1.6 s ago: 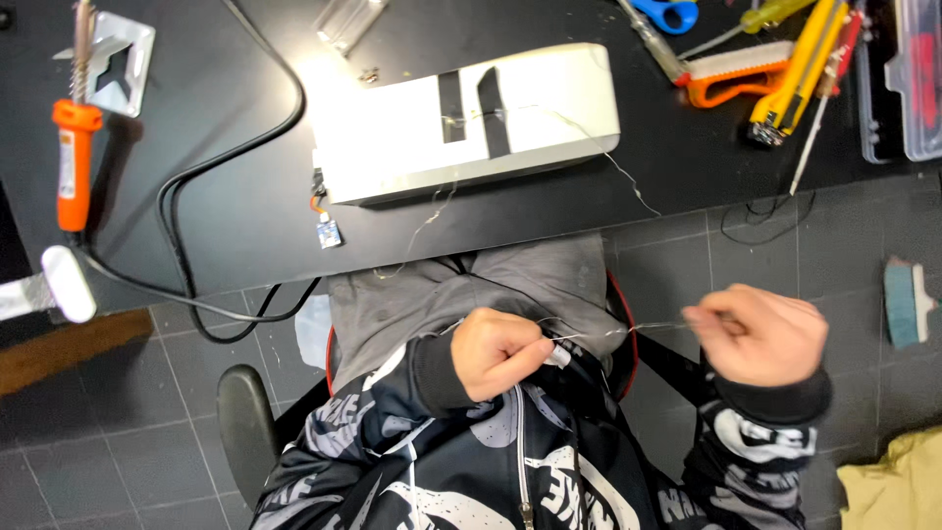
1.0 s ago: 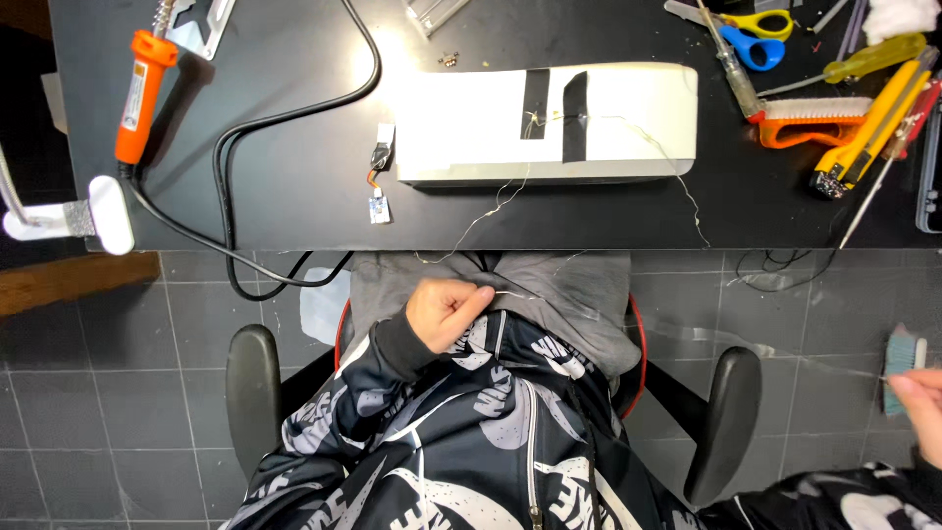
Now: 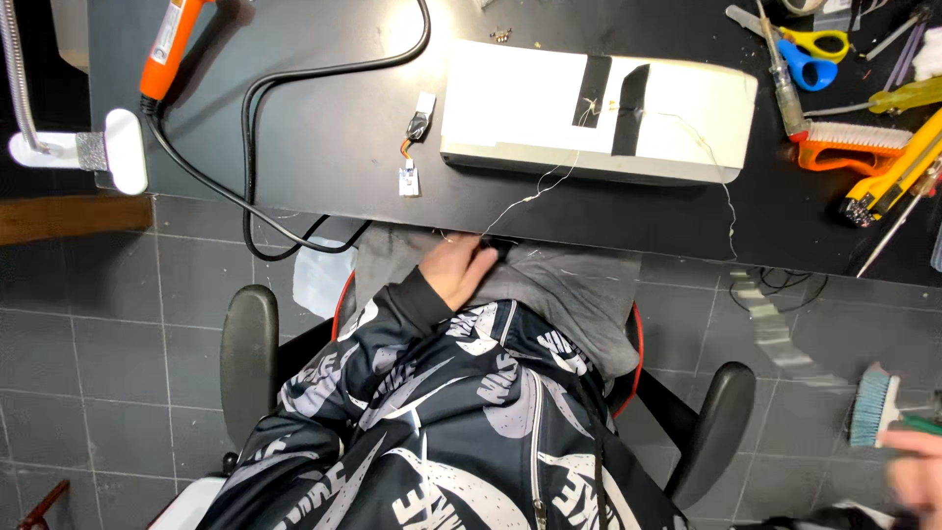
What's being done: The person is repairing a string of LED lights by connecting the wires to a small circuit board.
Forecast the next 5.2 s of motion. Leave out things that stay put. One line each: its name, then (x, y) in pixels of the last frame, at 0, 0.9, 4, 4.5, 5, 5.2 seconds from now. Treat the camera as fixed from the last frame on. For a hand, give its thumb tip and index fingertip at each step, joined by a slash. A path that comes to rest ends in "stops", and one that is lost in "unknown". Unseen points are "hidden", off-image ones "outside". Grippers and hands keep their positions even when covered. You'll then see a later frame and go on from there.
thin silver LED string wire: (762, 317) (756, 315) (716, 299) (690, 344) (677, 438) (692, 401)
left hand: (493, 248)/(479, 262) (585, 416)/(609, 387) (512, 362)/(503, 361) (525, 377)/(524, 372) (548, 400)/(564, 412) (548, 391)/(565, 407)

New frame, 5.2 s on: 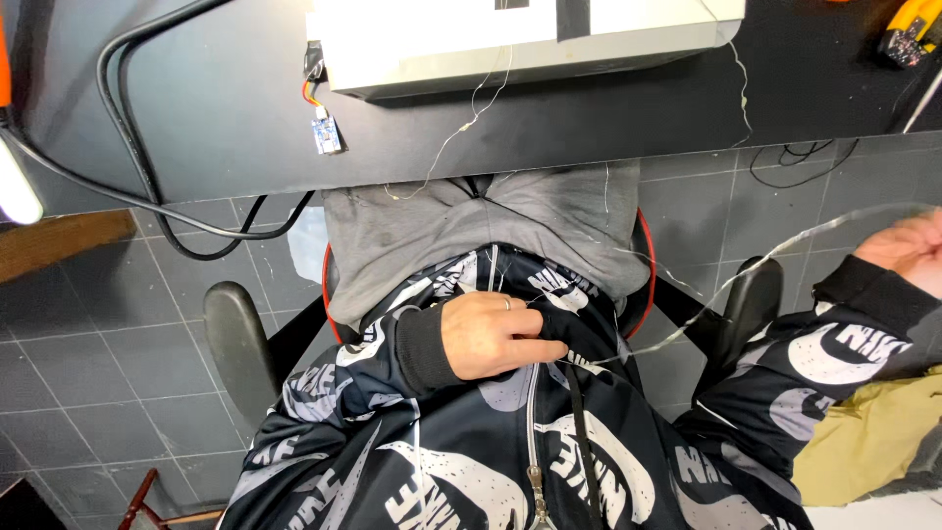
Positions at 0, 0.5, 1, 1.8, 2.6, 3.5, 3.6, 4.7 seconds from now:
thin silver LED string wire: (706, 305) (677, 327) (588, 207) (498, 294) (512, 270) (500, 257) (500, 257) (503, 229)
left hand: (540, 332)/(561, 346) (541, 327)/(547, 330) (540, 322)/(534, 314) (472, 269)/(479, 270) (493, 274)/(476, 213) (486, 262)/(464, 194) (482, 259)/(463, 194) (469, 261)/(479, 228)
right hand: outside (940, 223)/(935, 203) (782, 325)/(779, 285) (523, 301)/(512, 293) (542, 275)/(527, 277) (514, 259)/(507, 260) (513, 259)/(508, 262) (537, 249)/(517, 239)

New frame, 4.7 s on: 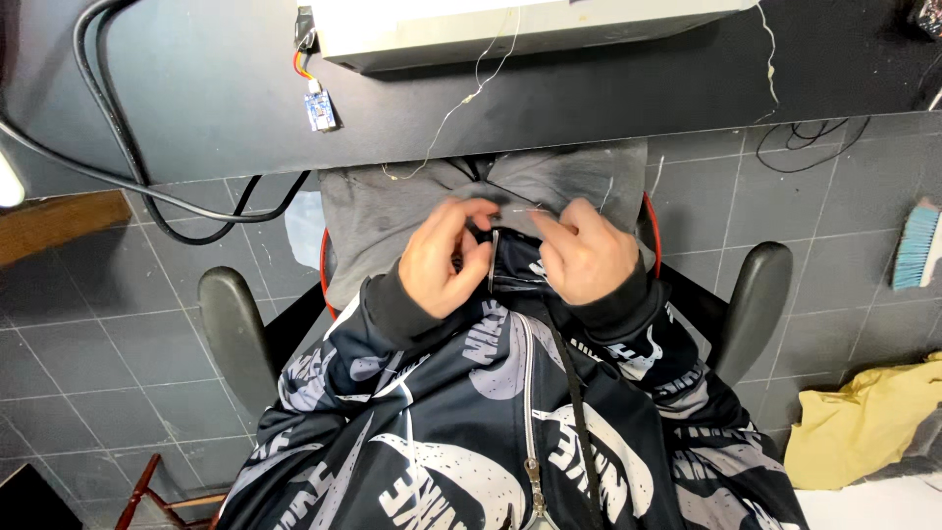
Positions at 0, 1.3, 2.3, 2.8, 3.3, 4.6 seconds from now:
thin silver LED string wire: (518, 211) (509, 261) (532, 246) (534, 245) (539, 259) (556, 234)
left hand: (484, 244)/(495, 210) (475, 197)/(472, 197) (539, 256)/(550, 239) (536, 248)/(550, 240) (539, 255)/(556, 226) (532, 205)/(540, 174)
right hand: (552, 231)/(532, 221) (528, 267)/(516, 264) (541, 255)/(533, 250) (545, 254)/(539, 250) (545, 259)/(540, 261) (558, 255)/(554, 259)

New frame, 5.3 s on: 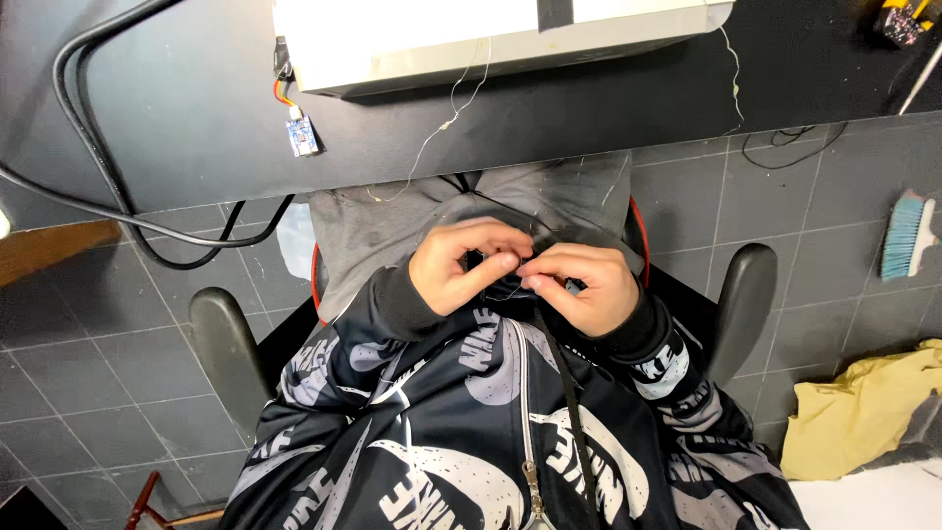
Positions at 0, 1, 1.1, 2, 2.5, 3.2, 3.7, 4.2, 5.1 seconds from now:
thin silver LED string wire: (523, 262) (507, 282) (505, 282) (488, 280) (380, 264) (244, 301) (145, 292) (153, 278) (91, 305)
left hand: (514, 249)/(532, 237) (506, 267)/(497, 238) (505, 265)/(494, 237) (458, 286)/(462, 277) (105, 382)/(140, 377) (276, 271)/(278, 268) (305, 301)/(310, 301) (294, 257)/(290, 263) (199, 282)/(218, 279)
right hand: (530, 271)/(521, 273) (521, 283)/(514, 294) (521, 284)/(516, 295) (489, 302)/(489, 307) (386, 328)/(390, 333) (253, 318)/(256, 319) (194, 348)/(191, 350) (206, 348)/(204, 349) (103, 329)/(115, 329)

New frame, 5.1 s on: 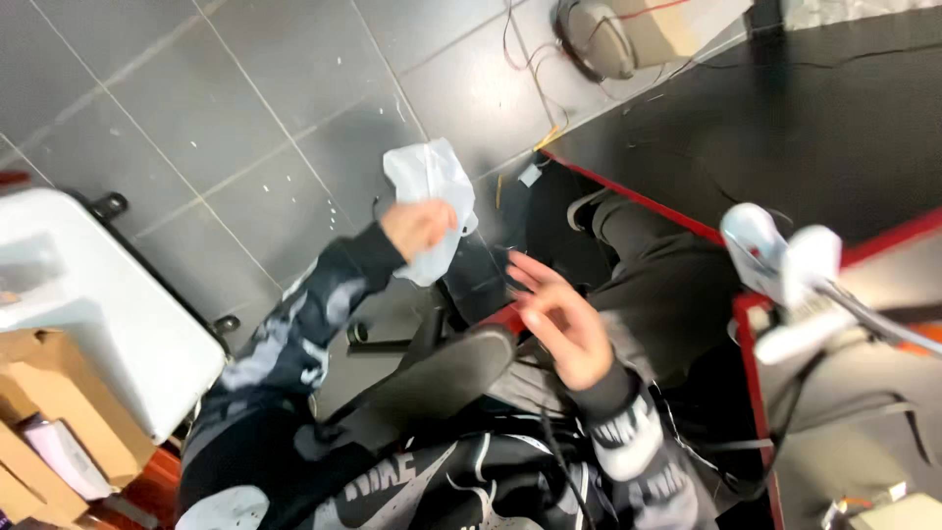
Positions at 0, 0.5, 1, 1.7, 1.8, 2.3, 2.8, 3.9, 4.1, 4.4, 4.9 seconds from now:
thin silver LED string wire: (670, 420) outside outside outside outside outside outside outside outside outside outside
left hand: (441, 208)/(448, 224) (416, 289)/(418, 289) (405, 271)/(438, 250) outside outside outside outside outside outside outside outside
right hand: (526, 310)/(527, 318) (519, 438)/(526, 437) outside outside outside outside outside outside outside outside outside

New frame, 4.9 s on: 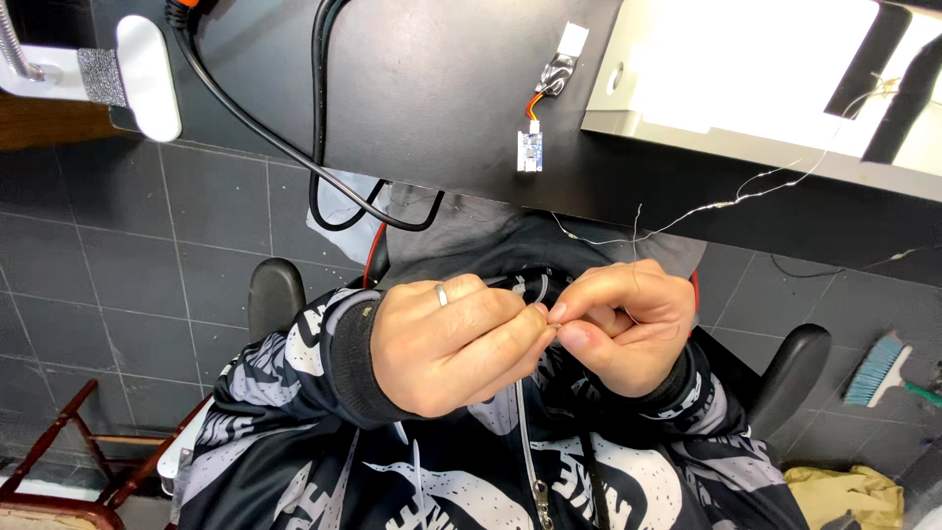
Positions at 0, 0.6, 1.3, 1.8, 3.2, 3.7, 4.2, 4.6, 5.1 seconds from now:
thin silver LED string wire: (611, 265) (611, 263) (562, 239) (547, 194) (555, 193) (548, 191) (544, 190) (551, 180) (556, 172)
tiny white LED piece: (553, 325) (555, 320) (503, 148) (508, 135) (486, 117) hidden hidden hidden hidden
left hand: (540, 318)/(539, 327) (544, 323)/(541, 322) (489, 143)/(486, 148) (496, 136)/(493, 142) (469, 120)/(473, 122) (525, 208)/(536, 215) (519, 206)/(527, 211) (511, 216)/(527, 216) (513, 163)/(524, 170)
right hand: (557, 325)/(557, 317) (558, 316)/(561, 312) (525, 231)/(560, 199) (557, 211)/(545, 204) (556, 214)/(551, 204) (559, 200)/(552, 207) (550, 208)/(541, 210) (576, 183)/(554, 182) (570, 177)/(552, 194)

